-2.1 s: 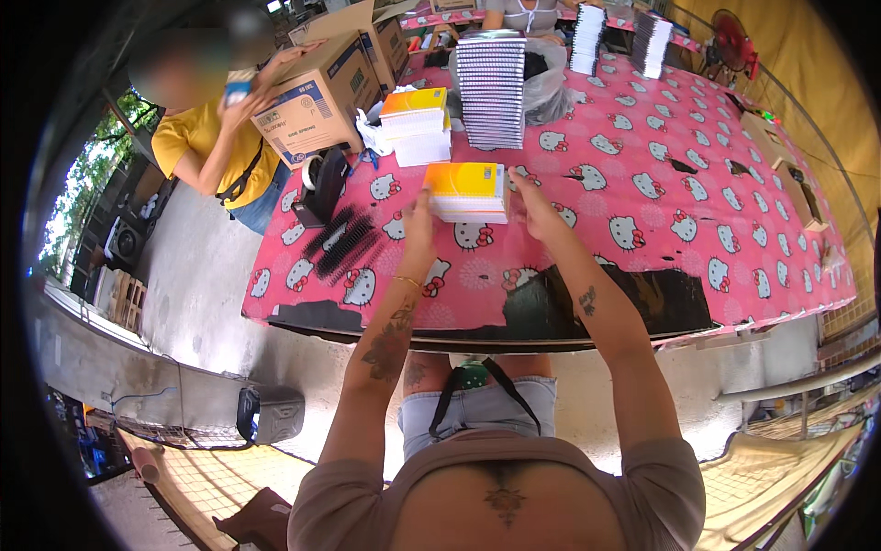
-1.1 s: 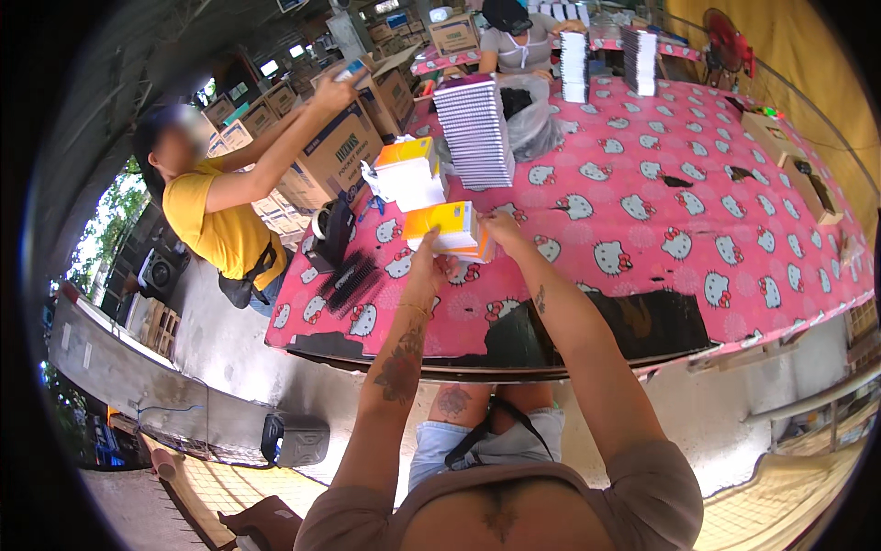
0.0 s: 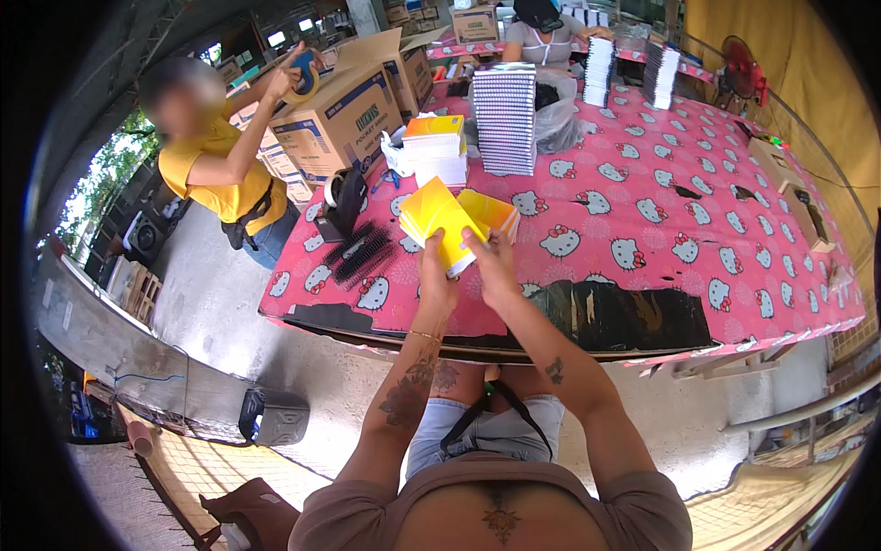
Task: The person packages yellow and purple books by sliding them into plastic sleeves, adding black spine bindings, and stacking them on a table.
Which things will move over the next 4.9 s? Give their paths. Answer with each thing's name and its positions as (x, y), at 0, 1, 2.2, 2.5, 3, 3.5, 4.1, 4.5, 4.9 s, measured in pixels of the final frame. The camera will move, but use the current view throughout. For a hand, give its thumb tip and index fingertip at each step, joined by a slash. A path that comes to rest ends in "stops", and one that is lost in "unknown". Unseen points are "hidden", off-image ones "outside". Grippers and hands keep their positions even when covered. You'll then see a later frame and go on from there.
small bunch of yellow notebooks: (440, 225) (467, 247) hidden hidden hidden hidden hidden hidden hidden
yellow notebook: hidden hidden hidden (478, 193) (488, 294) (501, 298) (480, 300) (483, 302) (485, 306)
black spiral binding coil: hidden hidden hidden hidden hidden hidden (389, 288) (414, 302) (419, 293)
left hand: (444, 231)/(449, 225) (450, 245)/(450, 229) (460, 197)/(462, 180) (468, 214)/(474, 200) (472, 296)/(479, 274) (416, 263)/(410, 249) (413, 283)/(412, 273) (432, 297)/(433, 287) (436, 293)/(436, 283)
right hand: (469, 230)/(480, 223) (484, 244)/(492, 228) (439, 290)/(453, 262) (443, 279)/(449, 251) (496, 297)/(507, 274) (505, 307)/(505, 294) (490, 305)/(485, 291) (492, 305)/(487, 293) (495, 310)/(491, 298)

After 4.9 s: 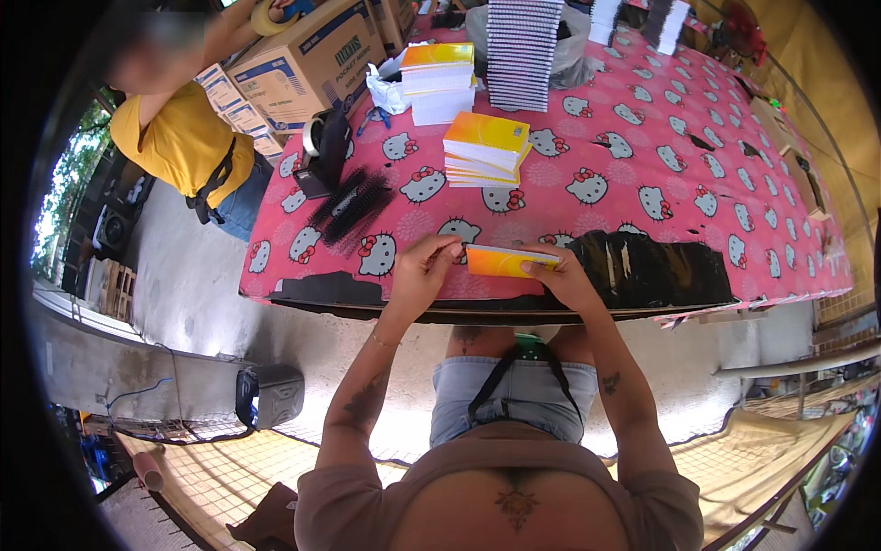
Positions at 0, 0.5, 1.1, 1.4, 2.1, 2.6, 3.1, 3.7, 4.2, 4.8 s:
yellow notebook: (512, 262) (501, 271) (502, 269) (497, 268) (493, 269) (490, 267) (476, 270) (500, 272) (490, 269) (464, 263)
black spiral binding coil: (438, 253) (438, 253) (444, 253) (455, 259) (460, 258) (473, 259) (470, 261) (504, 262) (490, 259) (438, 260)
left hand: (459, 251)/(458, 239) (476, 268)/(459, 229) (488, 276)/(449, 228) (495, 280)/(464, 234) (503, 291)/(467, 243) (518, 295)/(485, 242) (526, 309)/(502, 255) (504, 270)/(507, 258) (480, 271)/(481, 256) (433, 266)/(428, 254)
right hand: (525, 266)/(517, 252) (511, 274)/(502, 260) (503, 268)/(494, 254) (503, 273)/(494, 256) (498, 272)/(491, 256) (497, 271)/(488, 254) (497, 277)/(488, 260) (532, 271)/(527, 259) (508, 248)/(514, 237) (637, 210)/(657, 189)

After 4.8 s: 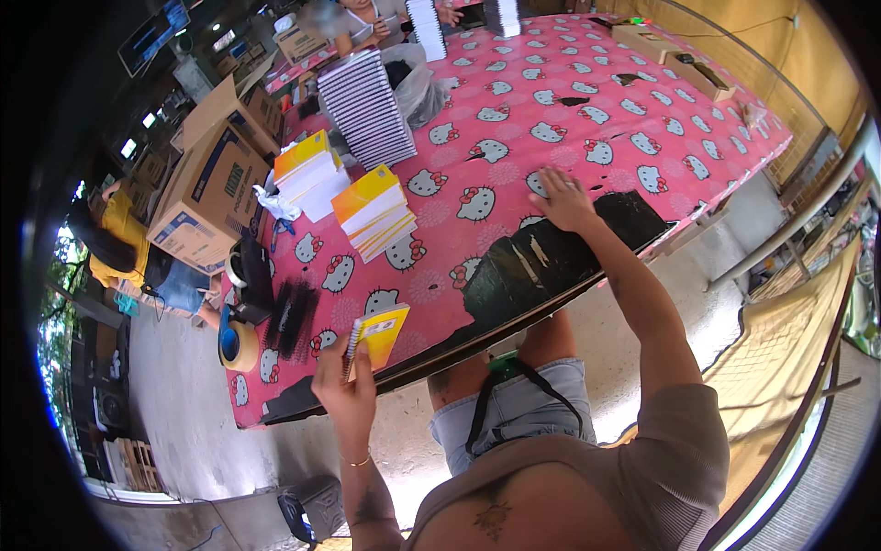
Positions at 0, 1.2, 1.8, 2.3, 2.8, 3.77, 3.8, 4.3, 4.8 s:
stack of unbound yellow notebooks: (373, 211) (373, 211) (380, 241) (385, 236) stops
yellow notebook: (377, 336) (516, 203) stops
yellow notebook: hidden hidden hidden (409, 258) (447, 298) (430, 308) (429, 308) (429, 308) (432, 316)
black spiral binding coil: (352, 344) (535, 195) stops
black spiral binding coil: hidden hidden hidden hidden hidden (320, 316) (319, 316) (362, 336) (363, 336)
left hand: (358, 349)/(349, 341) (388, 211)/(359, 198) (355, 242)/(359, 236) (396, 280)/(398, 256) (349, 311)/(338, 298) (332, 311)/(327, 308) (330, 309)/(324, 306) (376, 331)/(372, 320) (385, 332)/(379, 321)
right hand: (532, 197)/(543, 167) (477, 197)/(449, 195) (404, 209)/(395, 208) (449, 259)/(449, 222) (453, 301)/(449, 292) (438, 309)/(431, 298) stops

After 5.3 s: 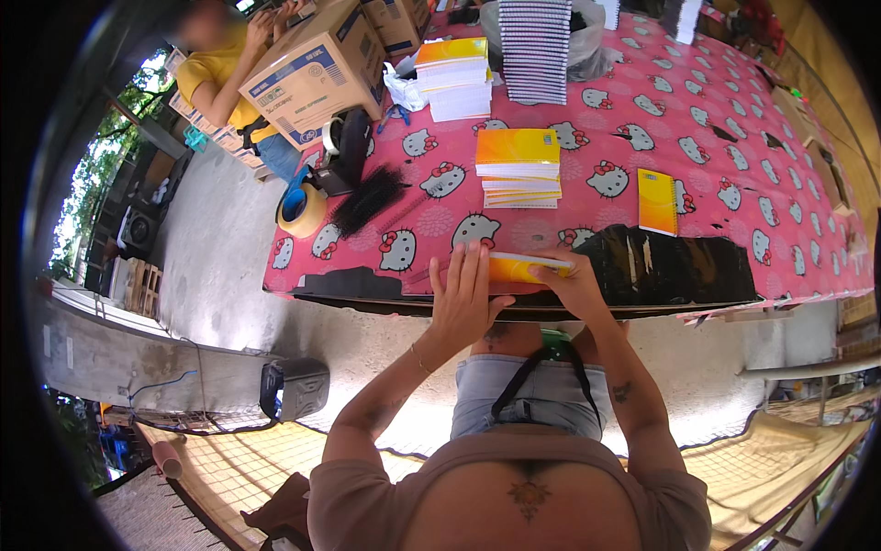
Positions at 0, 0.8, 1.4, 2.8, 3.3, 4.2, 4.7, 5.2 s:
yellow notebook: (527, 269) (524, 263) (521, 271) (512, 263) (528, 268) (532, 272) (647, 193) (644, 196)
yellow notebook: hidden hidden hidden hidden hidden hidden (525, 146) (540, 259)
black spiral binding coil: (465, 255) (458, 241) (470, 245) (498, 251) (520, 255) (532, 259) (629, 191) (625, 193)
left hand: (505, 283)/(483, 245) (493, 259)/(479, 224) (513, 274)/(472, 225) (543, 309)/(519, 256) (532, 271)/(530, 248) (534, 269)/(539, 252) (508, 174)/(518, 155) (517, 262)/(518, 232)
right hand: (532, 270)/(528, 257) (530, 263)/(527, 250) (521, 267)/(518, 255) (522, 271)/(515, 252) (527, 271)/(522, 253) (546, 261)/(552, 246) (619, 227)/(640, 189) (546, 255)/(555, 237)

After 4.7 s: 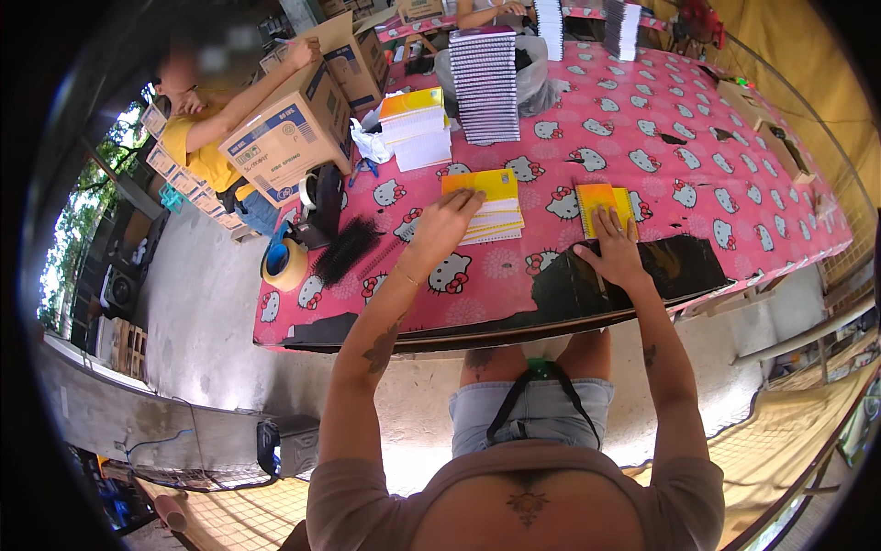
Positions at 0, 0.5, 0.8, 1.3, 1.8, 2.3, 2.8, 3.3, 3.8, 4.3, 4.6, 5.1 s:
yellow notebook: (480, 186) (505, 287) (512, 287) (506, 283) (504, 283) (508, 288) (517, 291) (511, 293) (491, 282) (482, 290) (482, 297) (496, 300)
black spiral binding coil: hidden hidden hidden (429, 287) (436, 286) (449, 275) (484, 273) (493, 276) (483, 273) (472, 279) (481, 287) (498, 290)
left hand: (468, 214)/(475, 195) (487, 293)/(483, 265) (463, 271)/(456, 243) (438, 275)/(436, 267) (453, 284)/(449, 274) (478, 289)/(464, 255) (504, 314)/(475, 269) (515, 322)/(487, 276) (526, 335)/(502, 285) (522, 335)/(497, 288) (519, 323)/(500, 285) (509, 297)/(507, 283)
right hand: (578, 246)/(592, 207) (513, 282)/(518, 265) (524, 289)/(520, 279) (515, 289)/(509, 276) (516, 287)/(509, 274) (516, 287)/(510, 277) (520, 291)/(516, 281) (516, 295)/(512, 282) (503, 293)/(498, 277) (502, 304)/(493, 282) (502, 304)/(495, 285) (529, 285)/(522, 281)

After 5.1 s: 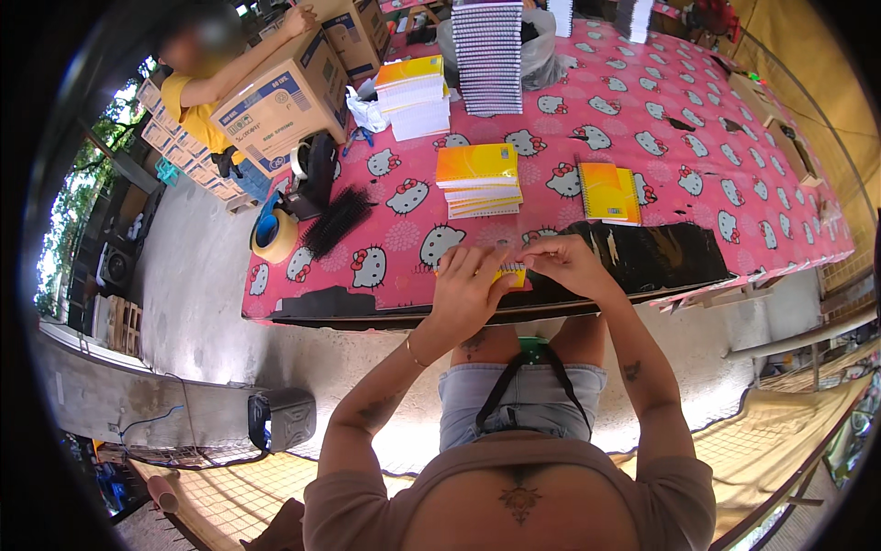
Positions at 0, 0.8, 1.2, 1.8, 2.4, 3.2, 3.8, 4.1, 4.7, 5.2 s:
yellow notebook: (493, 277) (504, 277) (602, 189) (613, 194) stops
yellow notebook: hidden hidden (470, 163) (502, 270) (510, 260) (506, 261) (501, 274) (504, 271) (497, 278) (497, 264)
black spiral binding coil: (496, 266) (504, 264) (629, 186) (590, 193) stops
black spiral binding coil: hidden hidden hidden hidden (359, 217) (436, 266) (436, 256) (457, 252) (456, 258) (477, 256)
left hand: (506, 274)/(505, 259) (499, 272)/(499, 256) (477, 186)/(485, 167) (472, 269)/(457, 240) (371, 227)/(365, 222) (451, 260)/(449, 253) (467, 267)/(459, 236) (499, 280)/(460, 231) (497, 276)/(470, 217) (515, 289)/(484, 234)
right hand: (528, 262)/(521, 258) (515, 262)/(528, 250) (615, 190)/(625, 164) (518, 272)/(522, 257) (520, 264)/(517, 251) (515, 267)/(509, 250) (512, 274)/(507, 262) (507, 270)/(505, 257) (500, 272)/(496, 256) (501, 266)/(495, 247)

